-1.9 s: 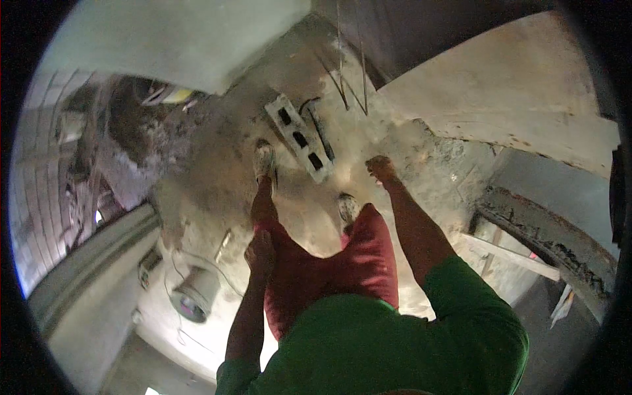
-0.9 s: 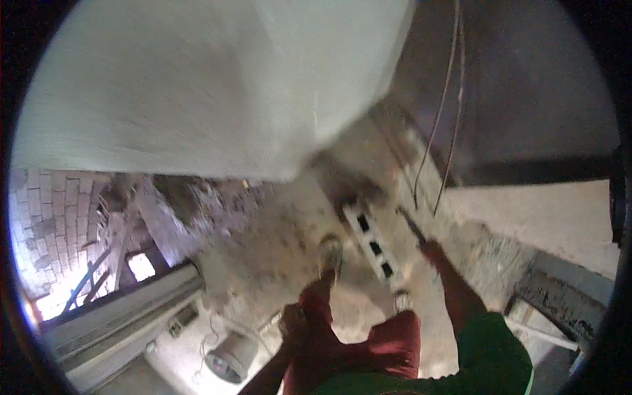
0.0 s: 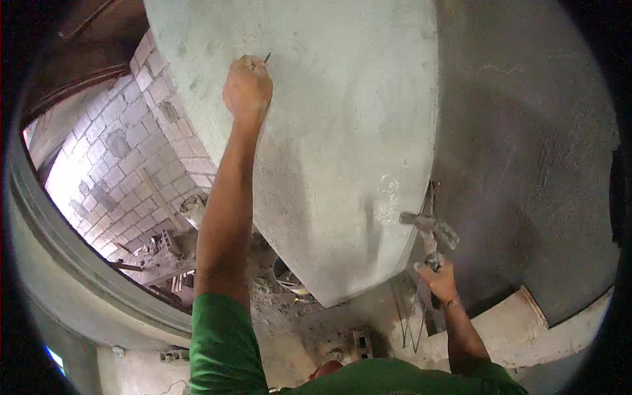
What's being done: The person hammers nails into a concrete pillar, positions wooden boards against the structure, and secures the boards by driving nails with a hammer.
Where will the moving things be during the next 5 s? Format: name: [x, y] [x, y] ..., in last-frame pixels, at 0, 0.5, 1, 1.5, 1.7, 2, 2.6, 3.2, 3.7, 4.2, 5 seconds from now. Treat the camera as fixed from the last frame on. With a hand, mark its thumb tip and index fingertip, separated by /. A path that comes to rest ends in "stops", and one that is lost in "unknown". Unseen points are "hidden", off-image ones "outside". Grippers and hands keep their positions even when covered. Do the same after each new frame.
claw hammer with black grip: [431, 249] [441, 261] [449, 269] [439, 259] [438, 257] [437, 254] [389, 242] [424, 252] [423, 219] [360, 140] [336, 85]
handful of metal nails: [264, 60] [370, 271] [402, 257] [417, 272] [413, 265] [408, 263] [384, 260] [359, 257] [365, 226] [320, 150] [254, 65]
left hand: [258, 64]/[255, 64] [377, 271]/[375, 272] [391, 235]/[410, 242] [415, 259]/[423, 253] [406, 256]/[414, 255] [401, 250]/[409, 252] [362, 245]/[368, 239] [359, 248]/[368, 243] [375, 226]/[378, 225] [308, 156]/[308, 153] [250, 68]/[250, 66]
right hand: [419, 265]/[423, 259] [417, 265]/[422, 270] [424, 278]/[430, 276] [421, 274]/[428, 263] [417, 272]/[423, 266] [414, 266]/[420, 265] [381, 252]/[384, 247] [392, 252]/[401, 250] [393, 227]/[399, 231] [326, 152]/[335, 150] [310, 89]/[318, 99]

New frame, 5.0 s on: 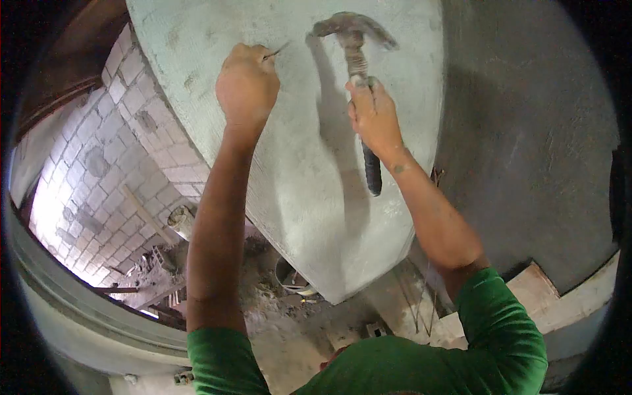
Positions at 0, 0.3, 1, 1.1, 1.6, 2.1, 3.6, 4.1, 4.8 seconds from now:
claw hammer with black grip: [358, 79] [339, 83] [341, 76] [340, 77] [344, 76] [355, 71] [462, 293] outside hidden
handful of metal nails: [274, 53] [274, 52] [276, 49] [276, 50] [278, 50] [281, 42] hidden hidden hidden
left hand: [268, 57]/[267, 55] [268, 56]/[267, 55] [265, 76]/[273, 58] [266, 78]/[273, 56] [264, 80]/[272, 58] [264, 80]/[270, 47] [339, 104]/[324, 86] [496, 379]/[499, 372] unknown
right hand: [349, 83]/[352, 95] [334, 92]/[342, 99] [334, 84]/[345, 93] [333, 86]/[347, 94] [334, 84]/[350, 86] [350, 81]/[361, 87] [450, 309]/[457, 300] outside unknown

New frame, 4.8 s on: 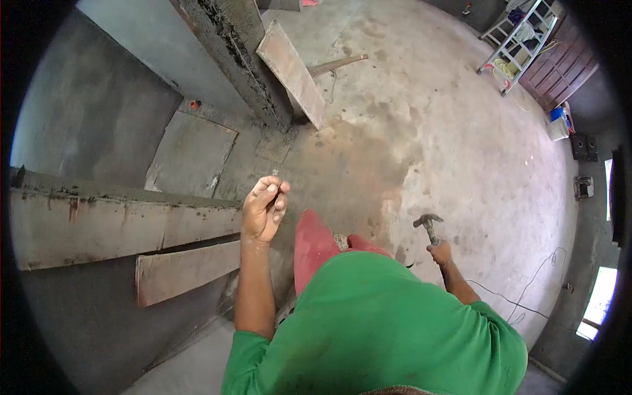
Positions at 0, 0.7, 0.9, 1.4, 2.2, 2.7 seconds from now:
claw hammer with black grip: [432, 234] [423, 171] [422, 162] [425, 156] [429, 145] [425, 158]
short rectangular plywood board: [293, 74] [293, 74] [291, 74] [282, 84] [289, 82] [283, 82]
left hand: [272, 185]/[275, 183] [268, 41]/[270, 49] [269, 31]/[273, 37] [270, 44]/[260, 45] [299, 33]/[285, 38] [284, 38]/[273, 42]
right hand: [429, 248]/[434, 249] [422, 169]/[428, 170] [417, 156]/[423, 158] [425, 145]/[429, 148] [430, 137]/[434, 141] [422, 149]/[426, 154]

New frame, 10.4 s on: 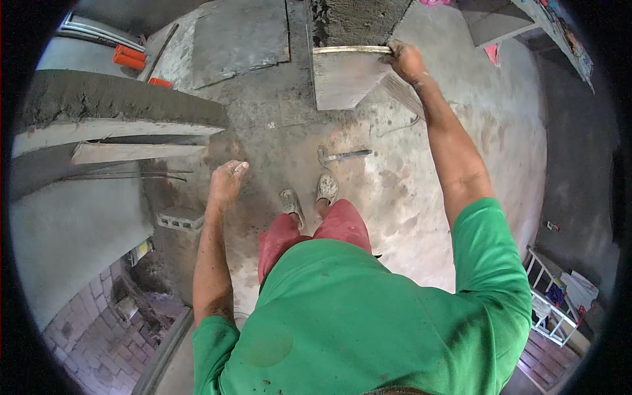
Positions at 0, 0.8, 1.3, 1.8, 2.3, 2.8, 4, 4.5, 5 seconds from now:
claw hammer with black grip: [343, 156] [343, 156] [343, 156] [343, 156] [343, 156] [343, 156] [339, 166] [348, 163] [354, 126]
short rectangular plywood board: [349, 76] [346, 71] [343, 74] [354, 70] [364, 48] [377, 68] [347, 79] [353, 85] [353, 89]
left hand: [245, 163]/[243, 166] [308, 66]/[294, 52] [322, 57]/[307, 49] [324, 97]/[320, 96] [370, 92]/[364, 88] [353, 90]/[353, 90] [346, 100]/[355, 102] [347, 105]/[353, 103] [348, 107]/[353, 106]
right hand: [383, 60]/[387, 51] [381, 54]/[393, 47] [378, 55]/[390, 44] [382, 55]/[393, 47] [393, 53]/[395, 48] [397, 98]/[422, 83] [340, 163]/[342, 160] [351, 160]/[347, 161] [355, 129]/[354, 129]

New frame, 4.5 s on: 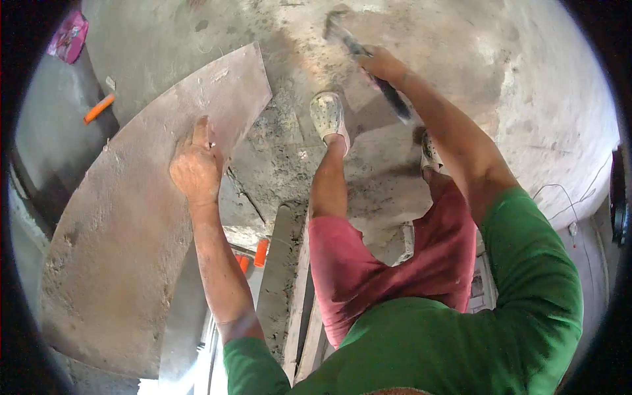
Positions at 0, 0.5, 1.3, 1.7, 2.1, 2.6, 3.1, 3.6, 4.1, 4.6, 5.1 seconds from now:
claw hammer with black grip: [363, 57] [284, 41] [417, 113] [395, 135] [325, 120] [292, 114] [282, 113] [281, 114] [280, 116] [281, 119] [283, 113]
handful of metal nails: [211, 145] [218, 142] hidden hidden hidden hidden hidden [249, 112] [248, 94] [257, 98] [263, 101]
short rectangular plywood board: [143, 202] [159, 166] [168, 171] [179, 155] [177, 144] [182, 134] [145, 174] stops
left hand: [208, 135]/[201, 120] [214, 128]/[209, 113] [227, 123]/[220, 113] [245, 110]/[238, 102] [259, 95]/[252, 89] [257, 87]/[255, 83] [250, 87]/[247, 88] [237, 99]/[248, 95] [239, 84]/[246, 75] [265, 64]/[273, 69] [261, 95]/[263, 92]
right hand: [358, 62]/[360, 69] [285, 48]/[286, 49] [406, 119]/[407, 126] [390, 142]/[386, 145] [318, 122]/[315, 129] [289, 117]/[291, 113] [288, 113]/[281, 124] [286, 119]/[284, 123] [277, 120]/[279, 123] [286, 120]/[281, 126] [279, 118]/[282, 123]

